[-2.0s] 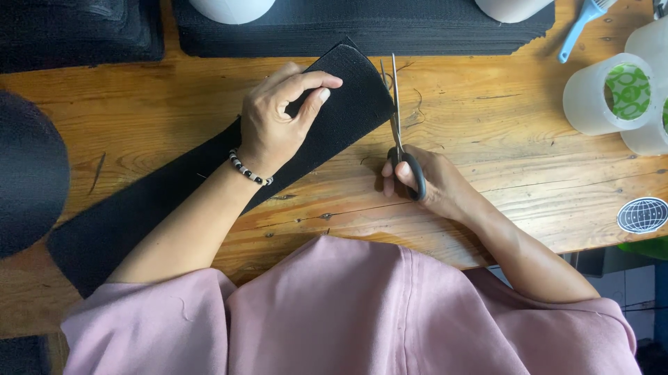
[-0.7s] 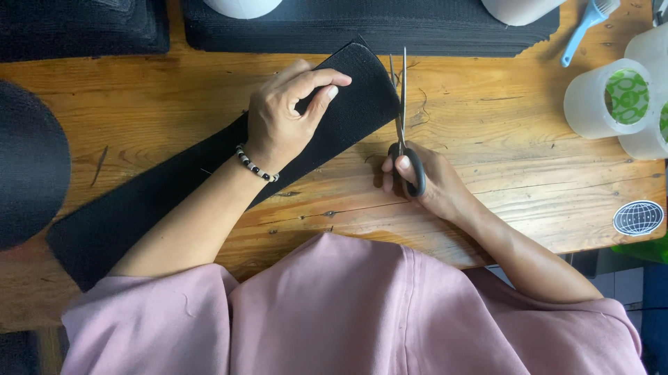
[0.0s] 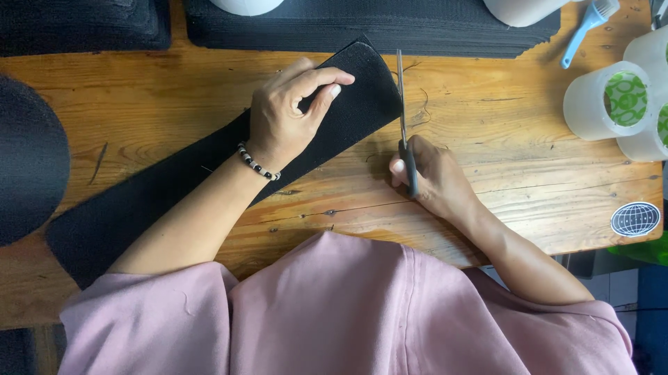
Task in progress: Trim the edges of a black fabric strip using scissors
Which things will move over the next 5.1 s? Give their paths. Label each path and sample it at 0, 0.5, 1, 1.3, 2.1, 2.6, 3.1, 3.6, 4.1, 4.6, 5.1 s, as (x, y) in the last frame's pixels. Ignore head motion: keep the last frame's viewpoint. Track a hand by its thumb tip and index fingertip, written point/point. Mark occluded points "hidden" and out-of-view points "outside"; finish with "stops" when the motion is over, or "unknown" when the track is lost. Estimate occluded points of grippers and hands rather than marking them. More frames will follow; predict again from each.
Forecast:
black-handled scissors: (404, 141) (404, 137) (403, 137) (403, 136) (405, 134) (405, 135) (406, 137) (406, 137) (416, 132) (409, 141) (399, 145)
right hand: (391, 161)/(402, 171) (390, 166)/(413, 164) (388, 166)/(415, 161) (388, 167)/(413, 160) (391, 168)/(413, 157) (390, 169)/(418, 164) (394, 168)/(421, 167) (392, 167)/(417, 167) (402, 153)/(412, 165) (398, 161)/(396, 168) (385, 167)/(391, 170)

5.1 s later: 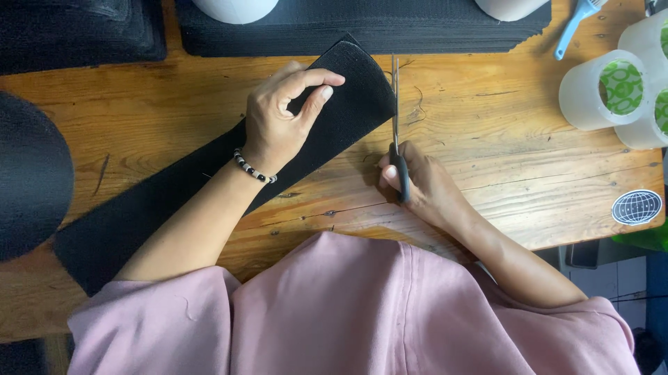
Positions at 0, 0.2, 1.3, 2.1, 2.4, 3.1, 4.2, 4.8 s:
black-handled scissors: (396, 144) (392, 130) (384, 127) (387, 129) (387, 127) stops
left hand: (328, 83)/(339, 81) (321, 75)/(333, 74) (313, 69)/(322, 68) stops
right hand: (383, 166)/(389, 169) (379, 154)/(386, 160) (372, 150)/(378, 158) (377, 150)/(377, 157) (374, 150)/(383, 159) (373, 156)/(388, 150) (372, 155)/(392, 148) (374, 155)/(398, 149)

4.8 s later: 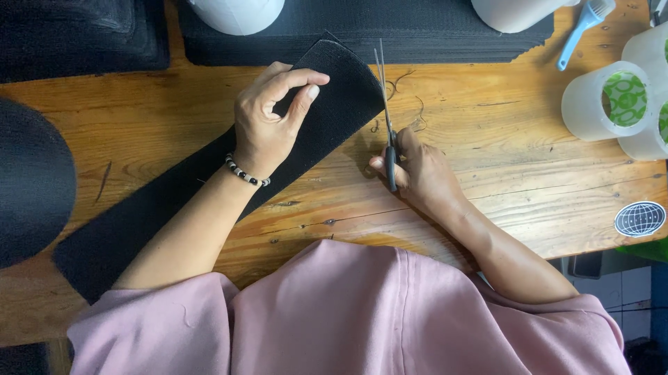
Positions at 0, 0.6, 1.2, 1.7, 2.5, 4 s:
black-handled scissors: (390, 132) (393, 130) (392, 128) (391, 124) (389, 132) (453, 91)
black fabric strip: (211, 161) (210, 161) (209, 162) (212, 161) (210, 162) (226, 175)
left hand: (313, 82)/(324, 80) (313, 80)/(323, 79) (313, 83)/(324, 82) (317, 84)/(326, 85) (315, 84)/(324, 82) (350, 120)/(362, 118)
right hand: (374, 163)/(399, 157) (379, 161)/(404, 158) (379, 161)/(404, 154) (373, 163)/(400, 140) (375, 162)/(386, 161) (420, 117)/(427, 113)

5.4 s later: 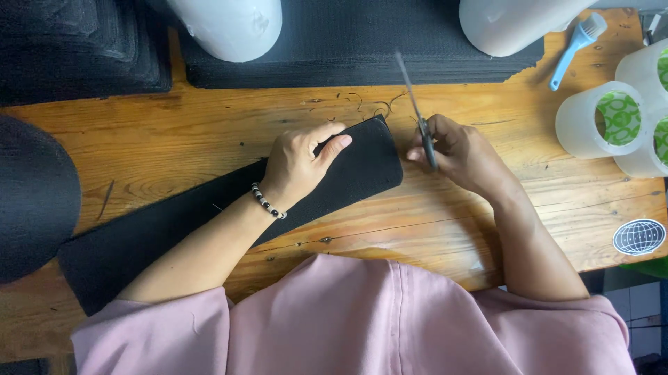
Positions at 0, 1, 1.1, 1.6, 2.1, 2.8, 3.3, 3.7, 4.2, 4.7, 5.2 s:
black-handled scissors: (422, 123) (416, 161) (414, 161) (412, 165) (411, 165) (408, 161) (407, 158) (405, 157) (405, 155) (404, 157) (452, 138)
left hand: (347, 136)/(344, 129) (344, 134)/(339, 128) (343, 135)/(338, 129) (336, 139)/(332, 137) (338, 139)/(332, 135) (337, 137)/(330, 136) (336, 136)/(329, 135) (337, 137)/(331, 137) (337, 138)/(330, 137) (340, 141)/(334, 139) (337, 139)/(329, 137)
right hand: (408, 155)/(420, 148) (408, 204)/(433, 185) (407, 206)/(431, 182) (406, 205)/(434, 186) (405, 205)/(433, 188) (402, 201)/(430, 183) (401, 197)/(432, 179) (402, 198)/(428, 178) (400, 189)/(427, 175) (402, 199)/(426, 176) (428, 180)/(451, 162)

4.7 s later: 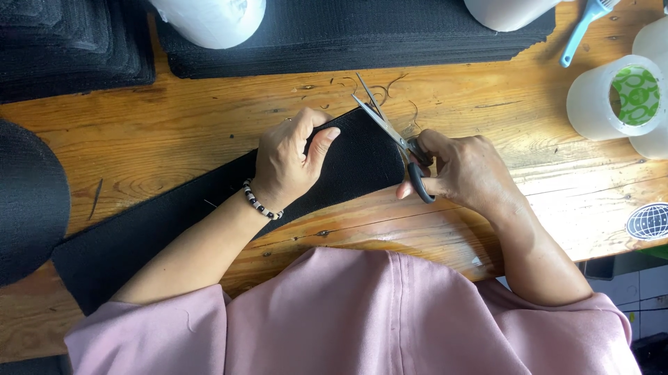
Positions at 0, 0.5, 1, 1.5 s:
black-handled scissors: (403, 144) (453, 122) (432, 129) (405, 145)
right hand: (401, 188)/(426, 164) (428, 168)/(453, 148) (431, 180)/(455, 145) (408, 193)/(434, 166)

